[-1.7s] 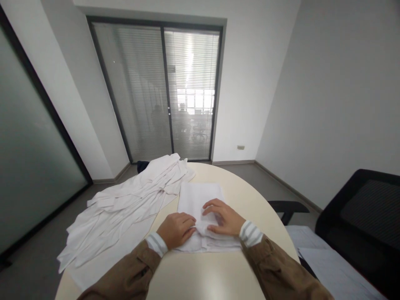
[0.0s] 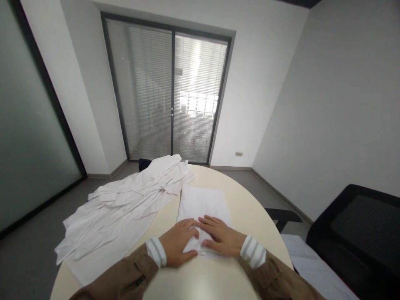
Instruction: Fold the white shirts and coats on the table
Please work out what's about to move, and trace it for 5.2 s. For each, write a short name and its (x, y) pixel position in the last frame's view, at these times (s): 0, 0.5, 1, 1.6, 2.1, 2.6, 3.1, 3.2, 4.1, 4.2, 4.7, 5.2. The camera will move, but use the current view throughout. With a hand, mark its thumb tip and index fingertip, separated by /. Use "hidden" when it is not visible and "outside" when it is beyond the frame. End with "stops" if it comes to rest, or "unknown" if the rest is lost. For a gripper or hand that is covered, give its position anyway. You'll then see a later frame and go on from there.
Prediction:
folded white garment: (205, 215) (204, 221) (206, 224) (206, 220) (204, 217) (204, 217) (206, 217) (208, 217) (203, 217) (203, 217) (220, 201) (238, 190)
left hand: (195, 254)/(200, 241) (183, 205)/(183, 195) (187, 208)/(187, 198) (189, 209)/(188, 196) (187, 204)/(186, 198) (183, 198)/(184, 194) (191, 206)/(191, 192) (198, 221)/(201, 203) (195, 224)/(196, 208) (195, 224)/(196, 208) (194, 225)/(194, 212) (193, 224)/(194, 211)
right hand: (204, 240)/(197, 223) (218, 200)/(221, 191) (220, 203)/(217, 193) (222, 208)/(219, 190) (221, 209)/(217, 200) (223, 207)/(224, 204) (223, 204)/(218, 199) (222, 208)/(217, 199) (199, 229)/(196, 211) (198, 231)/(194, 212) (212, 202)/(214, 195) (226, 185)/(231, 185)

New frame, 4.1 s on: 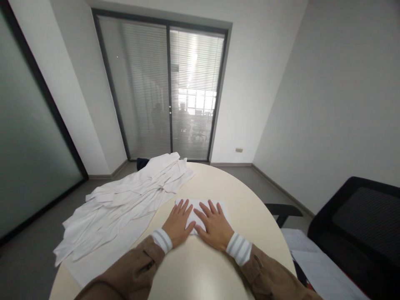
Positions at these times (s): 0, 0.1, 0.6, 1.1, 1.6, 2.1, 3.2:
folded white garment: (201, 215) (200, 215) (218, 198) (237, 187) stops
loose white shirt: (130, 197) (130, 197) (130, 197) (130, 197) (130, 197) (135, 196) (157, 201)
left hand: (193, 222)/(194, 206) (192, 221)/(193, 206) (192, 222)/(192, 209) (191, 222)/(192, 209) (185, 210)/(185, 200) (143, 181)/(142, 178) (204, 210)/(207, 210)
right hand: (196, 227)/(194, 209) (195, 229)/(191, 210) (210, 200)/(213, 192) (225, 182)/(230, 181) (213, 186)/(214, 182) (211, 197)/(210, 194) (204, 204)/(201, 189)

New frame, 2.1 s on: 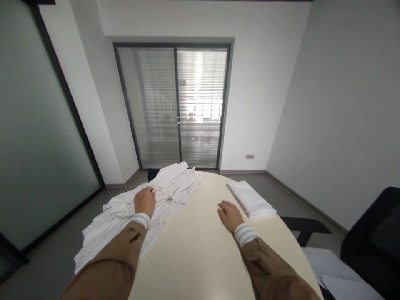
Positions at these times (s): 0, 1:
loose white shirt: (146, 207) (166, 212)
left hand: (153, 192)/(152, 189) (212, 224)/(215, 224)
right hand: (220, 209)/(219, 206) (212, 216)/(209, 200)

